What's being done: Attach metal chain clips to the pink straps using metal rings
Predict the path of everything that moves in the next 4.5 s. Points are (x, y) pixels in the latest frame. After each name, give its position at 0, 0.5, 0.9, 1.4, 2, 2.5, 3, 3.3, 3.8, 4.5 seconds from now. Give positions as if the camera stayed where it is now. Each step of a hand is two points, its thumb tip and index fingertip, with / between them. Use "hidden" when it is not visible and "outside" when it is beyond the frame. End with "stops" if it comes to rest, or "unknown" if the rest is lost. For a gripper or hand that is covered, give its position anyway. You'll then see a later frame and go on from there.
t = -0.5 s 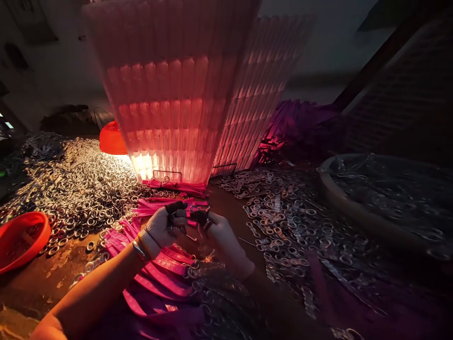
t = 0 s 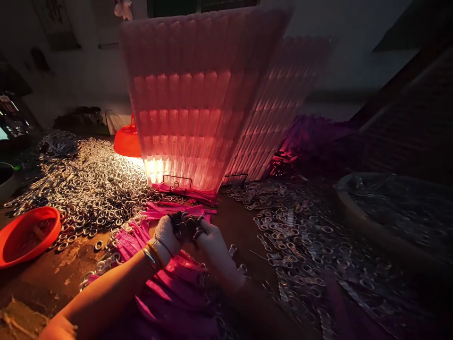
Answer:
bunch of metal rings: (193, 228) (215, 231) (202, 226) (216, 234) (198, 237) (202, 241) (203, 250) (293, 281) (318, 303) (209, 248)
pink strap: hidden hidden hidden (191, 203) (175, 251) (165, 230) (170, 234) (175, 232) (175, 232) hidden
right hand: (190, 228)/(187, 231) (213, 232)/(209, 232) (206, 229)/(202, 228) (222, 239)/(214, 238) (206, 249)/(200, 248) (208, 258)/(200, 251) (208, 271)/(205, 267) (302, 293)/(293, 290) (315, 315)/(296, 303) (214, 268)/(199, 252)

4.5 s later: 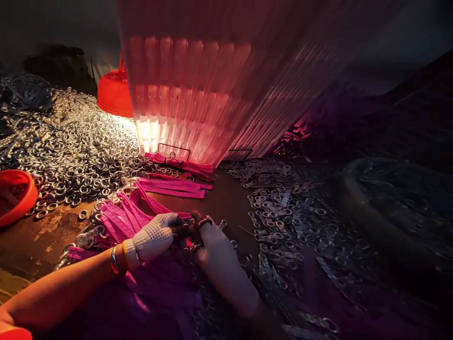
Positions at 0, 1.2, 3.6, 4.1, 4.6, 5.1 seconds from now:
bunch of metal rings: (200, 223) (217, 221) (270, 265) (284, 277) (227, 227) (211, 224)
pink strap: (161, 212) (162, 214) hidden (163, 202) (165, 202) (167, 202)
metal chain clip: hidden hidden hidden hidden (212, 241) (197, 245)
left hand: (194, 230)/(188, 236) (195, 212)/(194, 212) unknown
right hand: (203, 242)/(188, 226) (222, 233)/(213, 231) (276, 281)/(262, 273) (287, 293)/(277, 291) (230, 246)/(215, 232) (217, 242)/(203, 234)

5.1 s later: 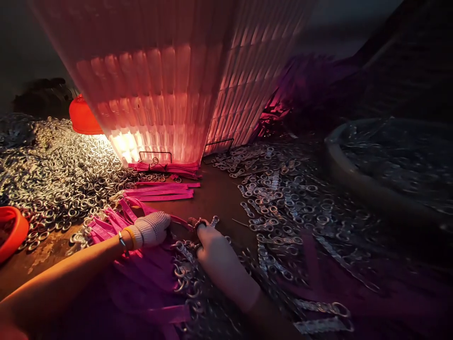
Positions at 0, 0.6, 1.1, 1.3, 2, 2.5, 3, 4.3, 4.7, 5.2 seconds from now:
bunch of metal rings: (198, 227) (185, 223) (212, 209) (205, 217) (177, 223) (180, 222) (193, 228) (191, 221) (178, 226) (184, 232)
pink strap: (152, 212) (142, 207) (141, 203) (141, 203) hidden hidden hidden hidden hidden hidden
metal chain clip: (188, 251) (176, 239) (200, 245) hidden hidden hidden hidden hidden hidden hidden
right hand: (206, 245)/(191, 238) (191, 236)/(188, 233) (213, 213)/(204, 212) (208, 227)/(197, 225) (186, 229)/(181, 231) (189, 237)/(183, 233) (204, 242)/(198, 238) (184, 236)/(171, 222) (182, 229)/(178, 229) (183, 249)/(185, 254)

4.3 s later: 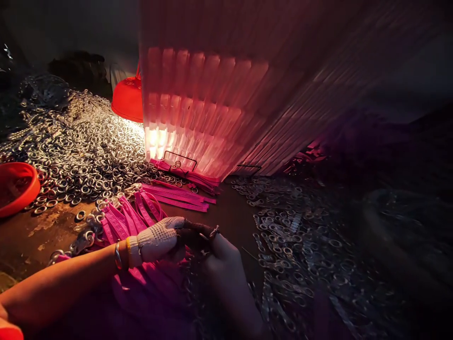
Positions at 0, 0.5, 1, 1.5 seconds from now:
bunch of metal rings: (211, 234) (191, 233) (201, 243) (233, 224)
left hand: (198, 232)/(198, 239) (185, 233)/(182, 241) (196, 246)/(186, 250) (202, 209)/(206, 207)
right hand: (200, 247)/(188, 228) (196, 238)/(190, 237) (196, 260)/(196, 265) (235, 229)/(224, 232)

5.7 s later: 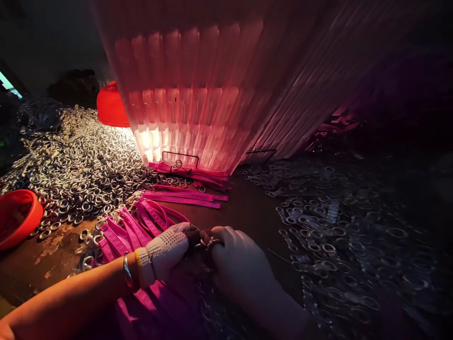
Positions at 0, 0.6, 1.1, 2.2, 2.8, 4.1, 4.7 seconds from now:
bunch of metal rings: (209, 242) (221, 242) (273, 236) (205, 224) (199, 233) (241, 255) (233, 239)
pink strap: hidden hidden (183, 194) (168, 208) (165, 204) (167, 213) (167, 211)
left hand: (205, 235)/(200, 244) (206, 229)/(203, 243) (219, 214)/(217, 204) (200, 241)/(192, 245) (186, 245)/(190, 250) (188, 246)/(206, 246) (201, 246)/(206, 207)
right hand: (216, 252)/(210, 251) (219, 256)/(215, 262) (259, 223)/(250, 239) (211, 242)/(202, 241) (207, 253)/(201, 247) (256, 271)/(238, 270) (224, 255)/(205, 231)

